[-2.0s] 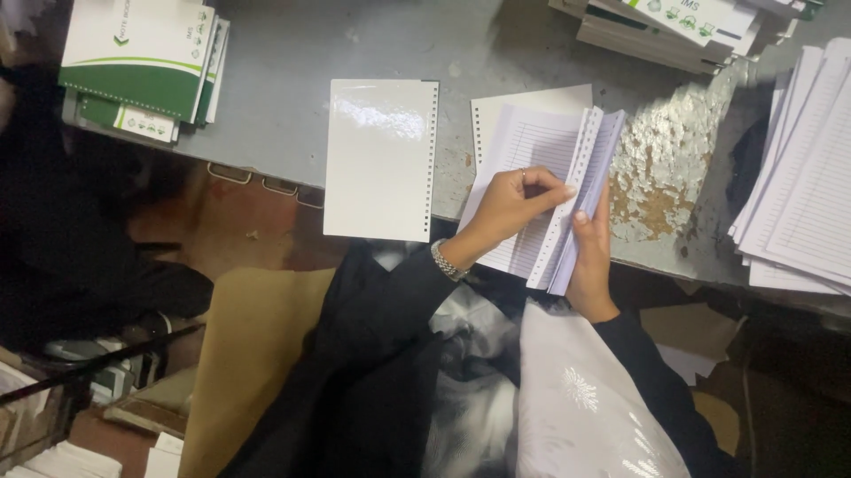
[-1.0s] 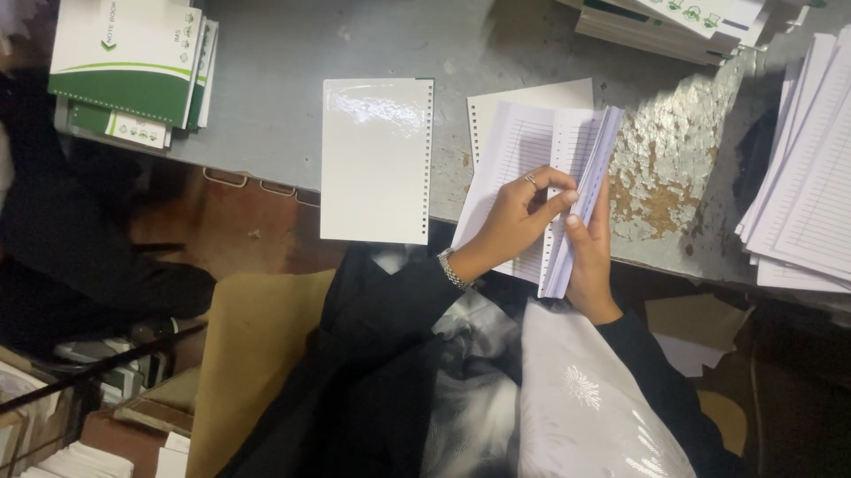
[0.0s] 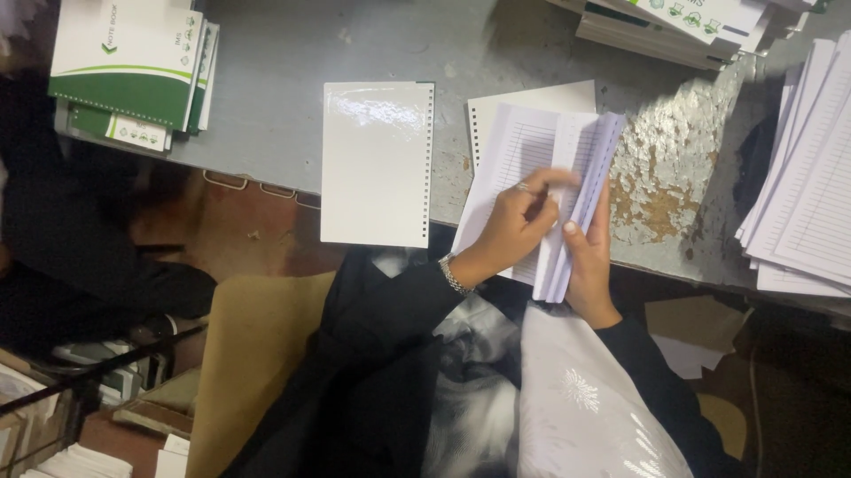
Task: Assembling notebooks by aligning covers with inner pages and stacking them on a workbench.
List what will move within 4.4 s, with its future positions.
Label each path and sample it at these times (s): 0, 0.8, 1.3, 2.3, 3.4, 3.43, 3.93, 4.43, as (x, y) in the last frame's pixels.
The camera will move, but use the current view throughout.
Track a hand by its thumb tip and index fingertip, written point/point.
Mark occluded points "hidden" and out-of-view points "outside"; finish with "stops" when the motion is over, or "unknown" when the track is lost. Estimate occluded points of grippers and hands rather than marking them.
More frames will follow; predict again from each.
stack of punched inner pages: (545, 197) (544, 196) (546, 197) (547, 200) (562, 209) (562, 209) (561, 216) (530, 211)
thin bunch of lined sheets: hidden hidden hidden hidden (532, 207) (529, 207) (545, 208) outside
left hand: (557, 202)/(577, 185) (574, 204)/(580, 192) (559, 198)/(575, 197) (555, 198)/(574, 192) (552, 192)/(553, 195) (548, 190)/(550, 194) (534, 197)/(539, 170) (457, 272)/(440, 297)
right hand: (564, 217)/(607, 171) (567, 217)/(608, 172) (563, 214)/(607, 166) (559, 216)/(605, 167) (581, 213)/(628, 171) (590, 214)/(642, 171) (557, 276)/(571, 229) outside

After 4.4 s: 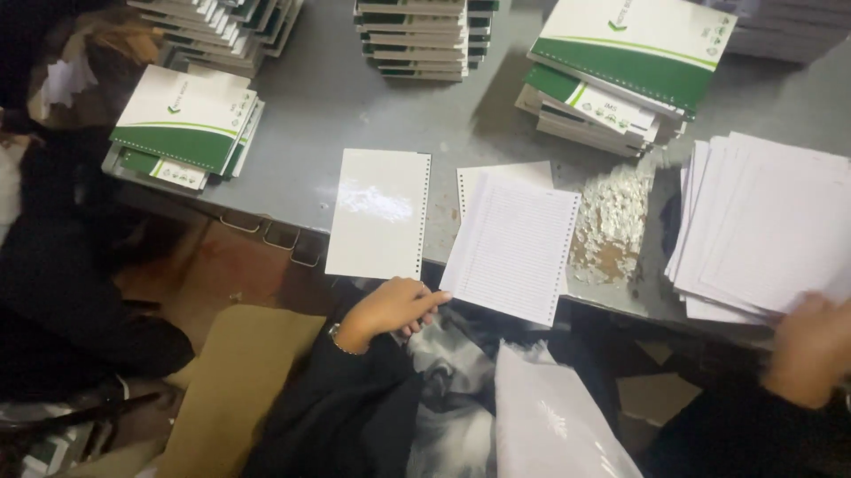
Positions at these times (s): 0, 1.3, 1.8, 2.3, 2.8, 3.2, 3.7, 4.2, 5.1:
stack of punched inner pages: (511, 248) (701, 242) (551, 255) (538, 238) (539, 243) (538, 239) (536, 229) (521, 226) (518, 230)
white punched back cover: (505, 199) (524, 234) (514, 218) (514, 218) (514, 218) (514, 218) (514, 218) hidden hidden
left hand: (451, 296)/(433, 323) (489, 272)/(508, 231) (452, 218)/(478, 221) (484, 243)/(464, 217) (479, 245)/(470, 211) (464, 242)/(473, 223) (456, 234)/(458, 224) (461, 242)/(450, 221) (460, 241)/(447, 225)
right hand: (823, 312)/(815, 321) (724, 281)/(745, 253) (614, 263)/(602, 242) (593, 270)/(607, 244) (585, 254)/(595, 225) (586, 259)/(588, 228) (594, 247)/(599, 231) (588, 249)/(595, 233) (600, 264)/(591, 228)

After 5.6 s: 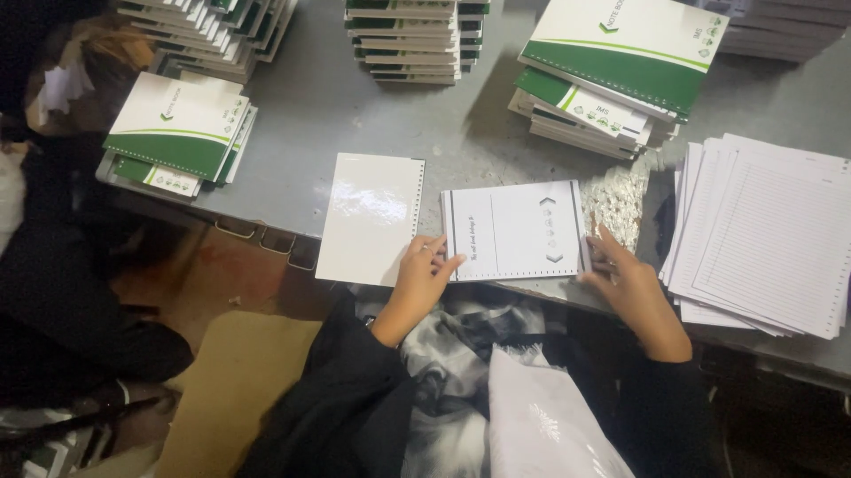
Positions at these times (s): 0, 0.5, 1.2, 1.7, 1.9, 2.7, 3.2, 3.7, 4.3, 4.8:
green and white notebook front cover: (371, 219) (371, 219) (371, 219) (371, 219) (371, 219) (371, 219) (336, 206) (517, 218) (518, 239) (519, 227)
left hand: (462, 257)/(443, 237) (461, 291)/(442, 254) (462, 286)/(444, 255) (460, 287)/(443, 256) (460, 287)/(443, 256) (455, 293)/(438, 244) (306, 248)/(312, 238) (467, 290)/(459, 262) (446, 269)/(431, 240) (461, 258)/(443, 233)
right hand: (583, 279)/(592, 231) (583, 280)/(587, 237) (576, 276)/(573, 250) (577, 272)/(574, 251) (577, 272)/(574, 250) (575, 283)/(582, 236) (599, 261)/(588, 245) (529, 297)/(537, 285) (578, 265)/(610, 229) (578, 238)/(598, 205)

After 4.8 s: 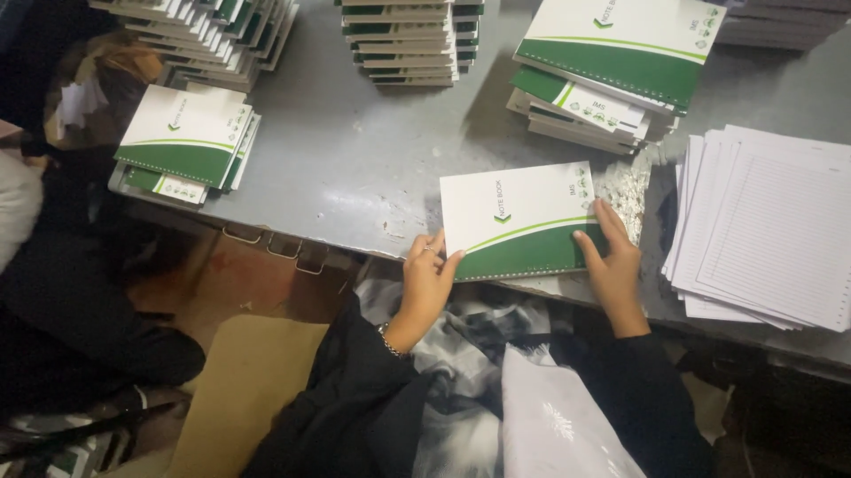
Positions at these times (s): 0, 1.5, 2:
green and white notebook front cover: (519, 222) (499, 260) (510, 259)
left hand: (462, 254)/(444, 229) (445, 273)/(447, 282) (426, 270)/(433, 256)
right hand: (577, 232)/(596, 198) (554, 275)/(573, 247) (567, 273)/(568, 259)

